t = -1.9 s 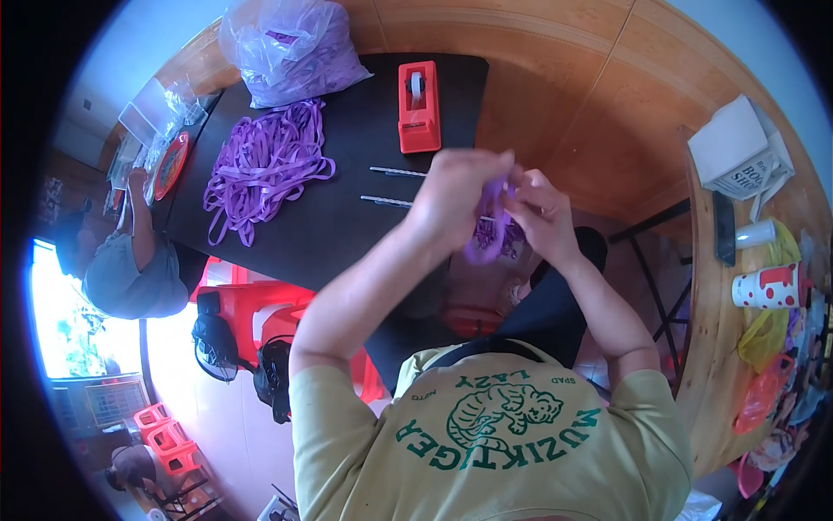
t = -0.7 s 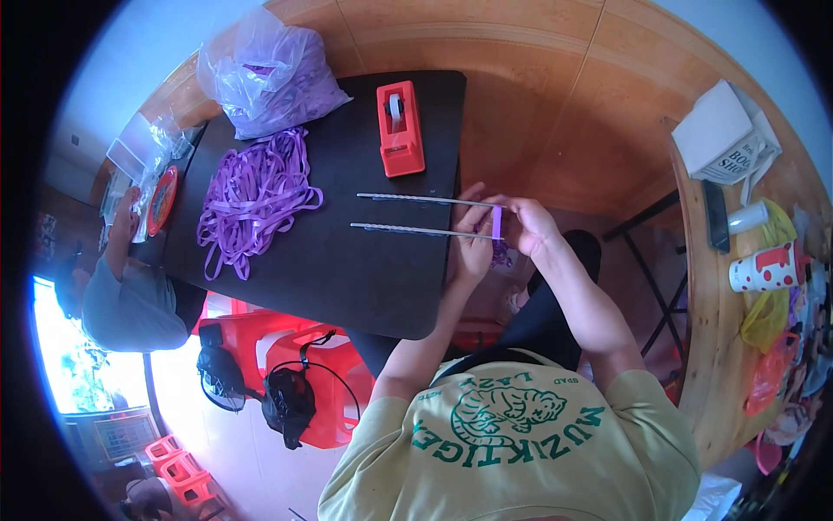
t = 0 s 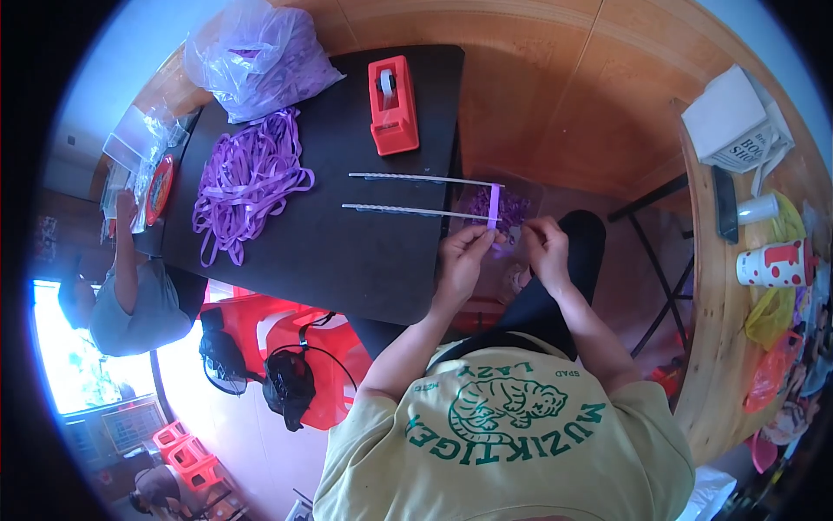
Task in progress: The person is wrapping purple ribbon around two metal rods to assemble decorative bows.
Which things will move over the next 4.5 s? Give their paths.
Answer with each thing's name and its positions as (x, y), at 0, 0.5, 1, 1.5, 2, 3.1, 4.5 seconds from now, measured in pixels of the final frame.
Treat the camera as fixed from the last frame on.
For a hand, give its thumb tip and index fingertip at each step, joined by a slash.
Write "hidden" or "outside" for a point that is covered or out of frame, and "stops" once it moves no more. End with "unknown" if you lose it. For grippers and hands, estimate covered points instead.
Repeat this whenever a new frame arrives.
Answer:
purple ribbon strip: (493, 208) (496, 207) (497, 208) (494, 212) (488, 226) (489, 217) (492, 211)
left hand: (491, 234)/(499, 231) (492, 244)/(497, 238) (490, 249)/(494, 251) (493, 260)/(495, 268) (472, 288)/(484, 266) (458, 316)/(468, 294) (427, 250)/(444, 230)
right hand: (525, 232)/(526, 224) (504, 241)/(496, 231) (502, 246)/(493, 232) (498, 245)/(494, 232) (498, 226)/(492, 220) (484, 247)/(483, 241) (489, 248)/(486, 245)

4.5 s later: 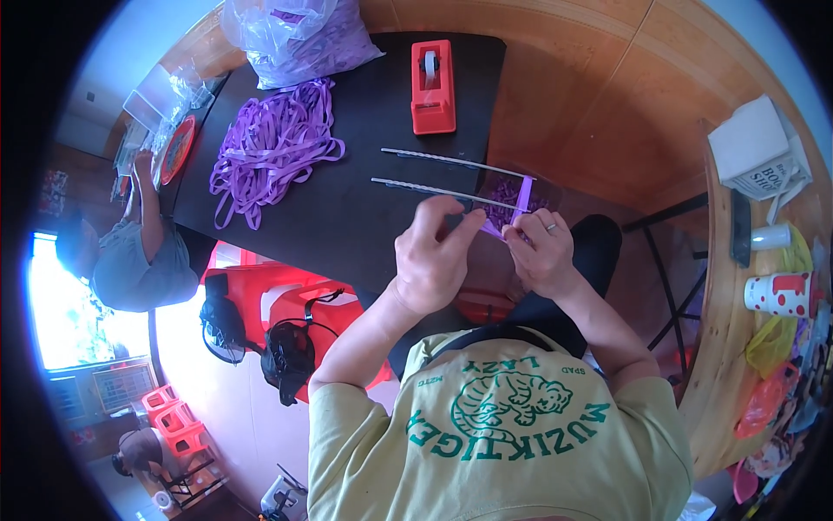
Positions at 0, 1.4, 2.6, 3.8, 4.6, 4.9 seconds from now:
left hand: (455, 232)/(475, 213) (486, 297)/(484, 294) (485, 288)/(490, 281) (506, 342)/(506, 332) (493, 276)/(500, 260) (504, 265)/(501, 252)

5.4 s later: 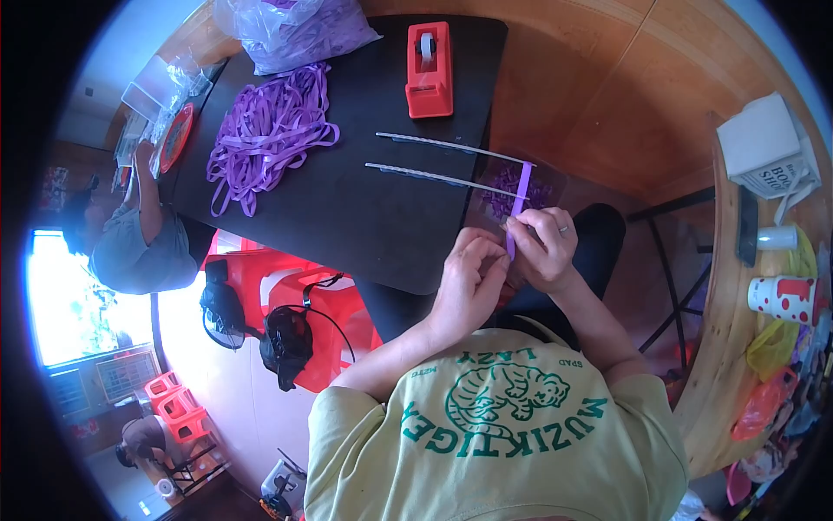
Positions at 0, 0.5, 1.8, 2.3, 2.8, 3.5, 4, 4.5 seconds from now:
purple ribbon strip: (519, 198) (519, 205) (527, 170) (524, 168) (526, 171) (525, 181) (516, 184) (513, 185)
left hand: (503, 258)/(501, 257) (506, 267)/(511, 270) (509, 197)/(518, 181) (502, 197)/(526, 184) (508, 200)/(519, 186) (520, 173)/(519, 150) (516, 174)/(523, 166) (511, 176)/(517, 168)
right hand: (513, 233)/(514, 223) (513, 237)/(515, 230) (528, 138)/(537, 150) (519, 138)/(529, 152) (521, 139)/(531, 152) (530, 150)/(529, 152) (550, 186)/(554, 177) (527, 203)/(540, 191)

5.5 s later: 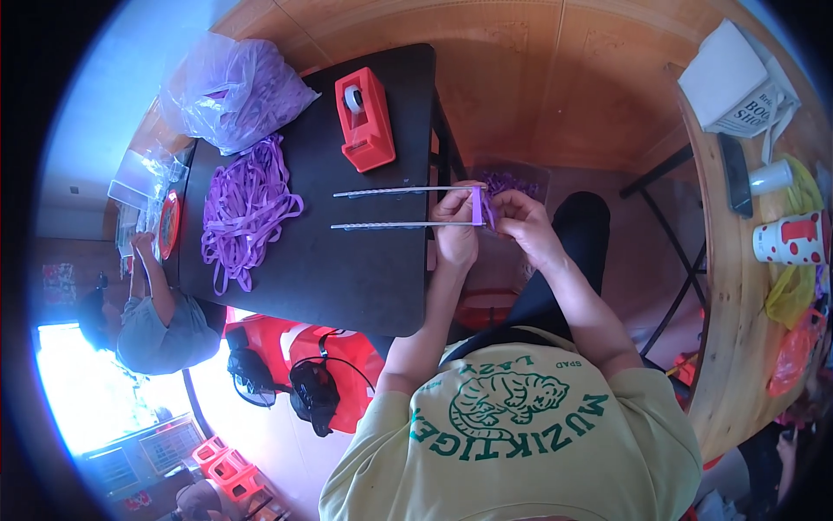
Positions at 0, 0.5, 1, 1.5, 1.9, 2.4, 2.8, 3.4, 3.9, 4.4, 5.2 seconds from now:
left hand: (474, 196)/(476, 190) (475, 197)/(478, 189) (474, 197)/(477, 188) (474, 197)/(479, 187) (473, 199)/(479, 189) (480, 208)/(485, 198) (480, 222)/(486, 214) (477, 225)/(482, 219) (466, 224)/(474, 220) (479, 228)/(484, 221) (461, 223)/(476, 225)
right hand: (495, 222)/(495, 212) (496, 226)/(497, 214) (518, 207)/(520, 206) (511, 218)/(517, 213) (498, 222)/(502, 217) (497, 233)/(502, 231) (499, 239)/(503, 229) (494, 242)/(498, 233) (486, 251)/(482, 235) (505, 239)/(505, 226) (515, 229)/(514, 216)

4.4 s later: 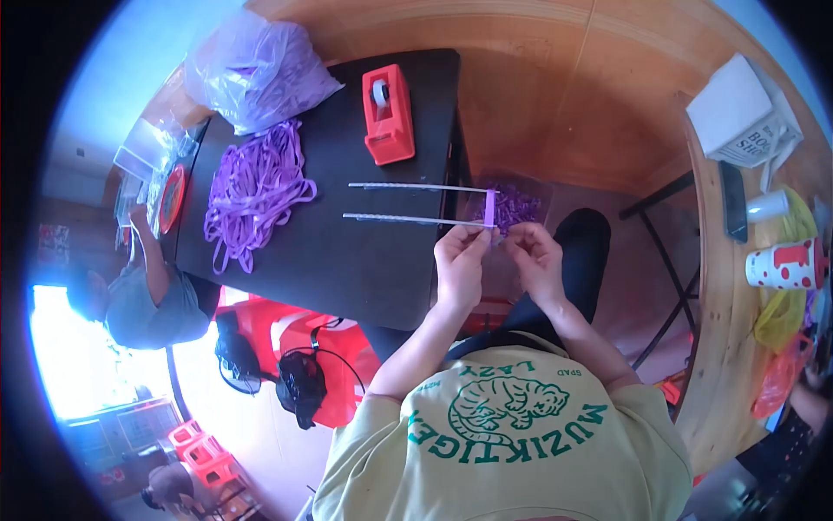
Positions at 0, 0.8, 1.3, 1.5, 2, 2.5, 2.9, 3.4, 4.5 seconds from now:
purple ribbon strip: (489, 211) (489, 219) (493, 208) (495, 207) (496, 200) (496, 192) (492, 204) (487, 221) (489, 218)
piece of clear tape: hidden hidden hidden hidden (380, 106) (387, 138) (403, 143) (475, 184) hidden
left hand: (484, 231)/(489, 225) (468, 224)/(483, 228) (495, 218)/(495, 229) (496, 217)/(499, 227) (498, 220)/(499, 229) (488, 217)/(492, 213) (495, 222)/(499, 223) (470, 210)/(490, 225) (474, 203)/(484, 211)
right hand: (508, 245)/(509, 232) (518, 236)/(518, 223) (473, 164)/(471, 159) (406, 130)/(409, 133) (381, 115)/(384, 120) (388, 147)/(390, 151) (406, 151)/(413, 155) (481, 173)/(483, 179) (500, 203)/(503, 211)

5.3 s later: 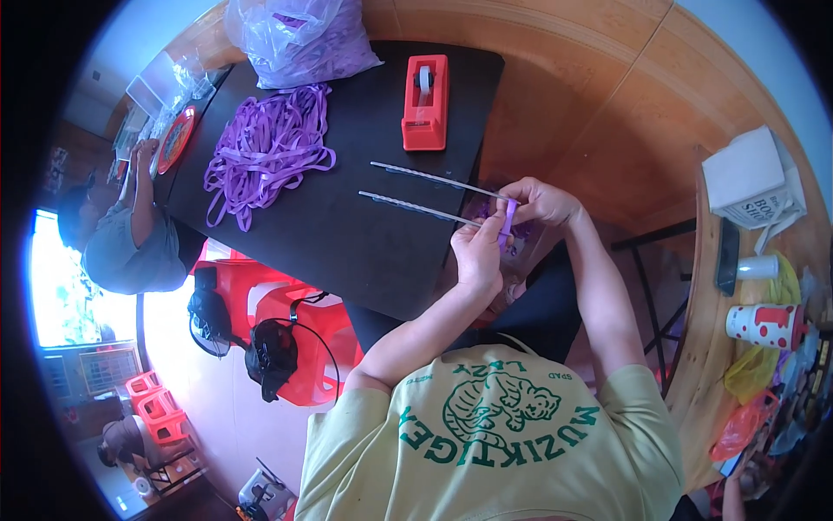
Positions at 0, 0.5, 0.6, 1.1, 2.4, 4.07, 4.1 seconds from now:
right hand: (506, 223)/(503, 218) (505, 212)/(498, 215) (507, 212)/(498, 213) (514, 180)/(505, 177) (510, 208)/(514, 210) (522, 210)/(511, 214) (522, 211)/(510, 215)

